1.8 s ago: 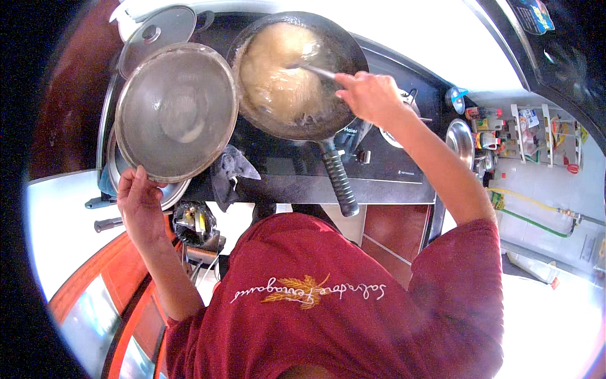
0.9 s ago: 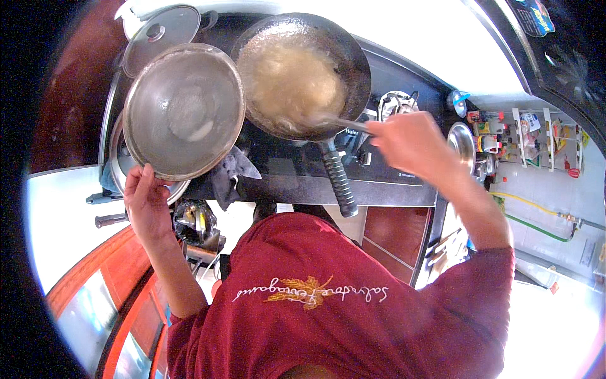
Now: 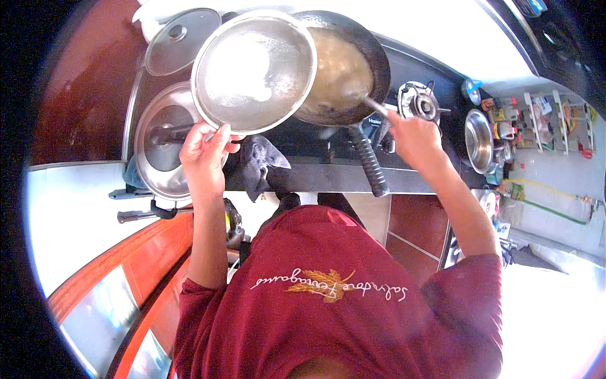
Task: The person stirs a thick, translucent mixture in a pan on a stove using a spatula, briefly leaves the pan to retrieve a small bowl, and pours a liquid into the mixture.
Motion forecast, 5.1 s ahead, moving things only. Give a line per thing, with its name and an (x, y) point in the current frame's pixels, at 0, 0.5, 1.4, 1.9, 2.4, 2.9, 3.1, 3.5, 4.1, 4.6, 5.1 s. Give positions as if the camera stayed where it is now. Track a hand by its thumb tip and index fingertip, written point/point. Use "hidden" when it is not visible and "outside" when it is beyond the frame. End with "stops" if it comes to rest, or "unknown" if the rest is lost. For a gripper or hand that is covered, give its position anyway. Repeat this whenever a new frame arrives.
small stainless steel bowl: (254, 73) (282, 93) (475, 215) (467, 214) (462, 167) (478, 133) (469, 133) (463, 130) (462, 130) (464, 135) (465, 137)
long-handled metal spatula: (374, 105) (368, 97) (371, 117) stops
left hand: (227, 129)/(227, 127) (240, 140)/(240, 142) (460, 219)/(457, 220) (455, 215)/(452, 216) (449, 164)/(445, 164) (482, 112)/(482, 112) (480, 111)/(479, 111) (475, 111)/(474, 111) (474, 111)/(472, 111) (474, 115)/(472, 115) (473, 118)/(472, 117)
right hand: (391, 128)/(389, 115) (381, 116)/(383, 110) (416, 265)/(415, 260) (413, 267)/(411, 264) (417, 233)/(413, 229) (439, 225)/(435, 222) (442, 227)/(437, 224) (447, 227)/(442, 224) (449, 226)/(444, 223) stops

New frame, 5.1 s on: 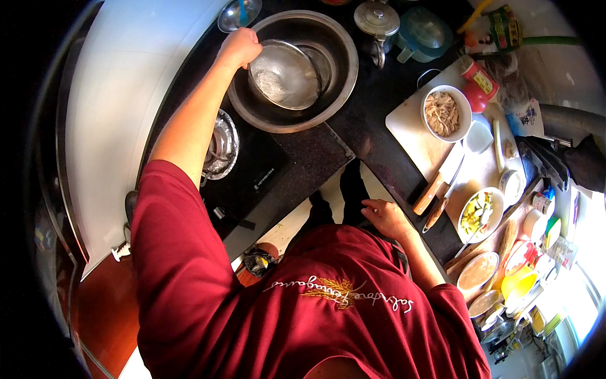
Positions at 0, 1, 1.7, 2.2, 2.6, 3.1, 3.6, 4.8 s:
small stainless steel bowl: (284, 75) (184, 153) (148, 275) (144, 267) (142, 260) (144, 257) (136, 263) (131, 258)
left hand: (255, 48)/(254, 48) (180, 176)/(185, 173) (153, 274)/(157, 273) (153, 270)/(155, 270) (151, 265)/(153, 264) (151, 262)/(154, 261) (142, 266)/(145, 268) (126, 258)/(127, 263)
right hand: (364, 212)/(365, 202) (322, 220)/(324, 209) (257, 259)/(260, 247) (253, 257)/(257, 245) stops

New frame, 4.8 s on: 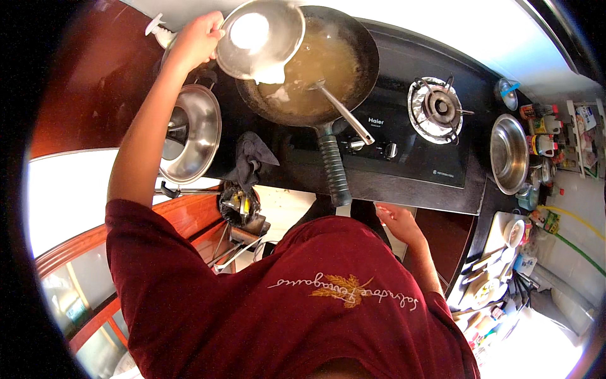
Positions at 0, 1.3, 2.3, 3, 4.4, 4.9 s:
small stainless steel bowl: (260, 39) (269, 29) (465, 169) stops
long-handled metal spatula: (339, 106) (339, 106) (339, 106) (329, 67) (295, 71) (330, 99)
left hand: (224, 30)/(215, 35) (226, 47)/(223, 47) (439, 177)/(436, 172) (359, 169)/(358, 172) (364, 182)/(369, 189) (366, 183)/(370, 190)
right hand: (379, 213)/(380, 206) (384, 217)/(382, 210) (434, 225)/(427, 218) (392, 54)/(396, 52) (335, 81)/(337, 77) (379, 100)/(375, 91)

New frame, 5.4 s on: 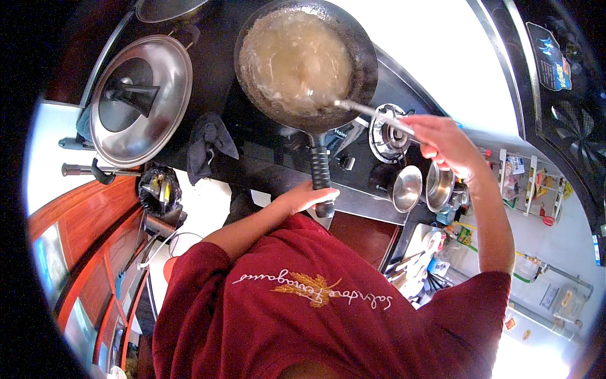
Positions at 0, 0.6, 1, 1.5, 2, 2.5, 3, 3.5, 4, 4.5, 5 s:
long-handled metal spatula: (365, 110) (366, 94) (307, 82) (371, 77) (299, 15) (279, 16) (280, 19) (285, 38) (295, 59) (367, 55) (335, 65)
left hand: (333, 192)/(333, 198) (333, 194)/(333, 198) (332, 195)/(332, 199) (335, 193)/(334, 198) (338, 195)/(336, 198) (249, 209)/(256, 214) (241, 275)/(240, 278) (229, 185)/(234, 186) (334, 195)/(329, 190) (337, 190)/(329, 183) (333, 191)/(327, 184)
right hand: (413, 126)/(400, 122) (413, 114)/(400, 111) (341, 101)/(338, 96) (429, 92)/(420, 79) outside outside outside outside/(322, 8) (331, 35)/(312, 39) (424, 37)/(411, 30) (373, 88)/(369, 72)

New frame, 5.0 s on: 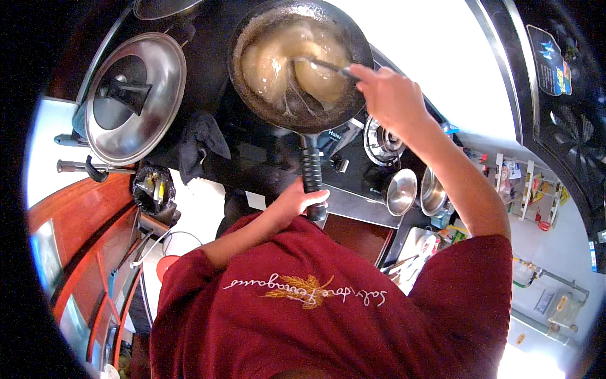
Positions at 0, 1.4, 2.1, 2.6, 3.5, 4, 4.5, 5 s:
long-handled metal spatula: (328, 65) (381, 91) (396, 88) (378, 81) (338, 64) (371, 50) (370, 117) (362, 103)
left hand: (325, 193)/(319, 186) (323, 191)/(317, 186) (323, 191)/(315, 186) (324, 192)/(317, 186) (321, 198)/(318, 187) (324, 197)/(321, 186) (323, 198)/(321, 188) (325, 196)/(320, 198)
right hand: (366, 89)/(362, 72) (422, 104)/(415, 92) (437, 79)/(439, 76) (413, 69)/(421, 65) (368, 76)/(379, 81) (401, 58)/(409, 59) (399, 133)/(407, 138) (387, 119)/(395, 128)

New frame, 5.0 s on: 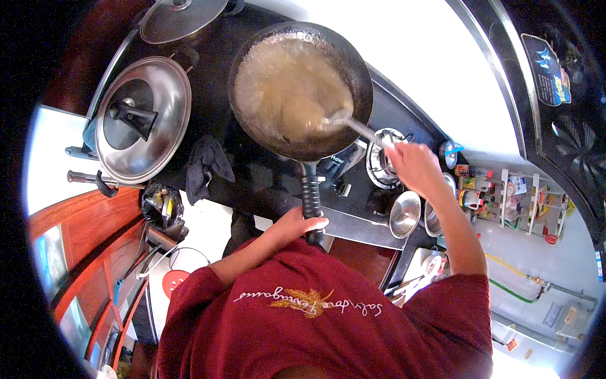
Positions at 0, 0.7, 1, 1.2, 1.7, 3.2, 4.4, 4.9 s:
long-handled metal spatula: (361, 129) (320, 107) (349, 152) (319, 112) (326, 149) (348, 108) (347, 79) (299, 60)
left hand: (325, 221)/(321, 222) (325, 220)/(318, 221) (325, 221)/(316, 224) (327, 221)/(317, 226) (325, 222)/(318, 229) (327, 221)/(317, 228) (326, 220)/(319, 209) (326, 221)/(321, 211)
right hand: (385, 145)/(394, 153) (345, 130)/(355, 139) (369, 164)/(379, 173) (344, 132)/(353, 141) (360, 165)/(367, 174) (375, 136)/(369, 146) (376, 53)/(378, 44) (330, 38)/(331, 29)

